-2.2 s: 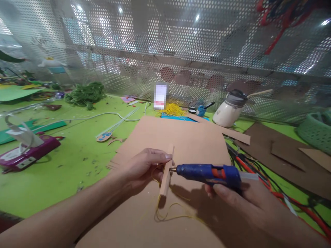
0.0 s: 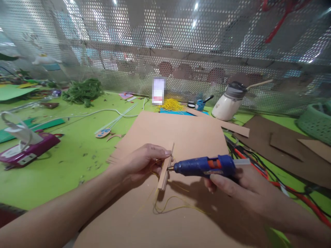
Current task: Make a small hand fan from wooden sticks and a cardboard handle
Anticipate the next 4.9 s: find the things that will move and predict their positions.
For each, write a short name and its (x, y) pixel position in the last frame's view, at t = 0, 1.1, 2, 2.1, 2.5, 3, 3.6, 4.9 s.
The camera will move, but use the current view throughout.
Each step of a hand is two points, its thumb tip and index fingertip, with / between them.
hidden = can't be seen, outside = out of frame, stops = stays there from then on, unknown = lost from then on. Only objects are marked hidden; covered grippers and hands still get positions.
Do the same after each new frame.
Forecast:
blue hot glue gun: (207, 167) (206, 174) (209, 173) (212, 170) (206, 171) (205, 170) (204, 176) (203, 179)
right hand: (205, 177)/(209, 192) (205, 185)/(203, 196) (208, 182)/(211, 196) (210, 179)/(213, 194) (205, 181)/(209, 194) (208, 178)/(209, 193) (204, 184)/(206, 195) (206, 188)/(212, 201)

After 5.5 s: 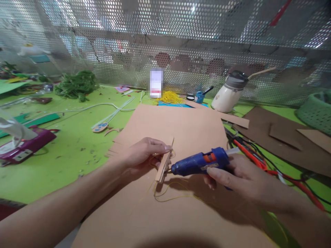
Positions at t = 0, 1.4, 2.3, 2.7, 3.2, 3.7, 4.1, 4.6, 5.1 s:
blue hot glue gun: (203, 163) (205, 158) (203, 165) (203, 169) (205, 166) (216, 148) (195, 142) (196, 146) (196, 146)
tan folded fan with yellow string: (164, 162) (164, 163) (165, 163) (165, 162) (164, 162) (162, 151) (163, 152) (165, 147) (168, 161)
left hand: (174, 149)/(171, 157) (175, 151)/(171, 158) (175, 151)/(173, 157) (175, 150)/(173, 157) (174, 150)/(171, 157) (167, 140)/(166, 147) (167, 140)/(166, 148) (170, 140)/(168, 148) (177, 148)/(167, 158)
right hand: (204, 167)/(211, 184) (207, 164)/(213, 181) (206, 175)/(212, 188) (206, 179)/(210, 190) (207, 176)/(214, 190) (214, 156)/(211, 168) (201, 148)/(194, 137) (169, 158)/(172, 164) (166, 159)/(173, 169)

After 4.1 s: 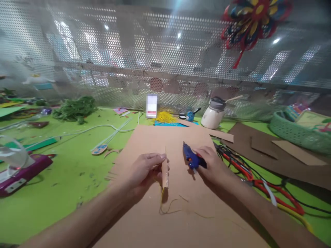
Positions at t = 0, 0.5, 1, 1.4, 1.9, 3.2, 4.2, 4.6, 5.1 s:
tan folded fan with yellow string: (165, 170) (167, 165) (171, 178) (169, 172) (169, 170) (166, 164) (165, 167) (163, 168) (169, 168)
left hand: (168, 158)/(167, 165) (172, 158)/(170, 165) (178, 165)/(170, 175) (174, 161)/(168, 170) (172, 161)/(169, 168) (172, 167)/(168, 165) (170, 158)/(165, 161) (167, 154)/(163, 160) (173, 159)/(171, 166)
right hand: (198, 164)/(191, 153) (171, 175)/(174, 181) (169, 176)/(175, 186) (168, 186)/(173, 190) (168, 186)/(174, 191) (166, 183)/(167, 173) (168, 183)/(166, 168) (170, 185)/(169, 166) (173, 180)/(168, 162)

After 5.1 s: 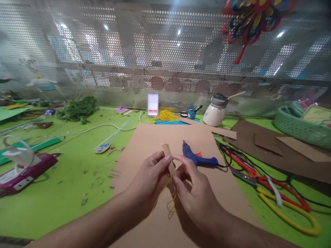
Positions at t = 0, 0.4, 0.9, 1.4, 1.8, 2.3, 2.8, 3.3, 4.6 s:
tan folded fan with yellow string: (171, 165) (170, 169) (169, 167) (166, 165) (166, 166) (162, 169) (162, 170) (161, 170) (165, 166)
left hand: (175, 156)/(173, 163) (174, 158)/(173, 165) (174, 157)/(172, 164) (169, 151)/(166, 157) (164, 148)/(164, 153) (162, 145)/(159, 151) (162, 147)/(159, 152) (161, 147)/(157, 152) (153, 141)/(165, 147)
right hand: (176, 177)/(170, 159) (174, 179)/(168, 161) (173, 179)/(168, 162) (171, 181)/(170, 162) (175, 183)/(169, 163) (173, 189)/(163, 170) (173, 192)/(163, 173) (172, 192)/(162, 173) (174, 186)/(167, 165)

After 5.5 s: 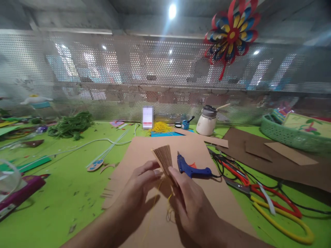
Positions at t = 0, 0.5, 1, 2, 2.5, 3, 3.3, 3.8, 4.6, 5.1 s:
tan folded fan with yellow string: (167, 166) (168, 166) (166, 166) (163, 169) (164, 172) (166, 173) (167, 173) (168, 175) (169, 179) (167, 183)
left hand: (158, 175)/(158, 164) (170, 177)/(169, 176) (169, 176)/(173, 173) (168, 169)/(169, 167) (168, 171)/(173, 168) (170, 173)/(174, 167) (171, 174)/(174, 168) (175, 177)/(175, 176) (176, 177)/(177, 176) (172, 172)/(174, 171)
right hand: (179, 192)/(170, 169) (178, 188)/(172, 166) (178, 192)/(172, 169) (185, 177)/(182, 188) (185, 172)/(182, 182) (182, 176)/(196, 194) (176, 183)/(173, 169) (173, 188)/(169, 172) (175, 191)/(169, 170) (180, 181)/(174, 169)

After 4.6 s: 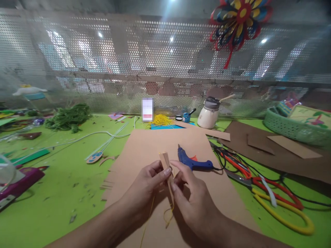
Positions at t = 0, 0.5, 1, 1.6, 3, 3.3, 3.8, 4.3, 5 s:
tan folded fan with yellow string: (168, 172) (167, 176) (168, 178) (166, 191) (165, 193) (168, 199) (170, 192) (173, 182) (175, 174)
left hand: (175, 170)/(176, 169) (172, 165)/(174, 164) (172, 167)/(175, 164) (173, 181)/(180, 179) (171, 183)/(179, 188) (175, 186)/(185, 188) (174, 179)/(178, 183) (174, 176)/(179, 178) (176, 181)/(181, 184)
right hand: (174, 184)/(168, 163) (180, 174)/(174, 162) (183, 172)/(175, 162) (182, 169)/(176, 155) (186, 183)/(173, 155) (185, 187)/(176, 179) (187, 180)/(183, 182) (188, 176)/(183, 176) (186, 175)/(179, 172)

